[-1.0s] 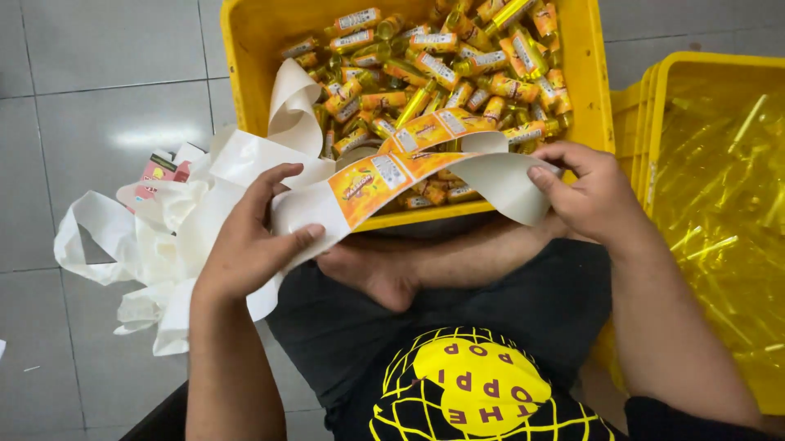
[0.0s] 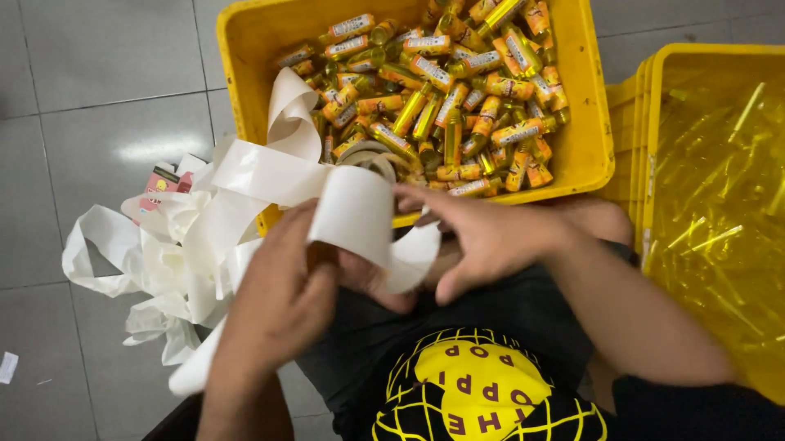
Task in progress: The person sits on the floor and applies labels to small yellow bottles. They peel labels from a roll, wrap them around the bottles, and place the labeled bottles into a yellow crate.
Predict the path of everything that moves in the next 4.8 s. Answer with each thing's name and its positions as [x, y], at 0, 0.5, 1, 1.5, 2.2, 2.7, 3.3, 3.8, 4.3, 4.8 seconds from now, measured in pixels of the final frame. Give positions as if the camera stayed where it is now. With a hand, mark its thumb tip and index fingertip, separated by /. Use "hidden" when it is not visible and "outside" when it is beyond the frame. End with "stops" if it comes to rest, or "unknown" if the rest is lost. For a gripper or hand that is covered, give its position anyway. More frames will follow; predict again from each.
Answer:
strip of orange labels on white backing: [356, 214] [297, 218] [445, 216] [399, 188] [438, 188] [413, 181] [394, 210] [372, 191] [345, 189] [345, 189]
single orange label: hidden hidden hidden hidden [432, 238] [437, 219] [518, 199] [509, 208] [547, 228] [721, 278]
left hand: [322, 272]/[335, 202] [277, 251]/[267, 201] [318, 317]/[311, 308] [386, 272]/[388, 250] [411, 245]/[411, 227] [415, 249]/[423, 186] [278, 246]/[265, 217] [306, 239]/[292, 206] [540, 240]/[532, 187] [719, 281]/[748, 239]
right hand: [444, 303]/[392, 188] [441, 303]/[410, 238] [643, 96]/[597, 85] [438, 256]/[416, 195] [412, 260]/[426, 229] [437, 239]/[437, 227] [540, 184]/[534, 190] [529, 201]/[523, 198] [529, 245]/[549, 222] [701, 292]/[700, 295]

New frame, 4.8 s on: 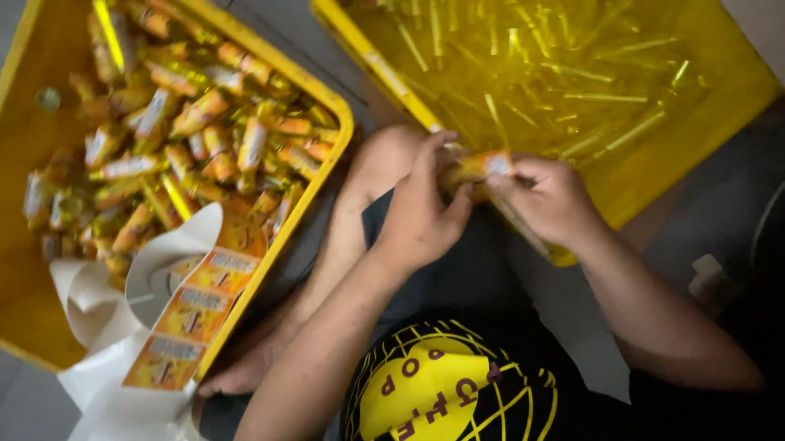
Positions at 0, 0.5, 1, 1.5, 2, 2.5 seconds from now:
single orange label: [481, 172] [569, 112] [585, 103] [215, 300] [112, 383] [85, 395]
small yellow bottle: hidden hidden [453, 107] [169, 291] [80, 401] [41, 413]
left hand: [467, 192]/[453, 135] [501, 120]/[503, 120] [450, 113]/[444, 85] [175, 321]/[134, 272] [70, 426]/[46, 381] [35, 436]/[41, 386]
right hand: [490, 184]/[493, 185] [577, 127]/[572, 131] [592, 102]/[594, 95] [220, 293]/[233, 299] [101, 381]/[112, 372] [81, 397]/[89, 388]

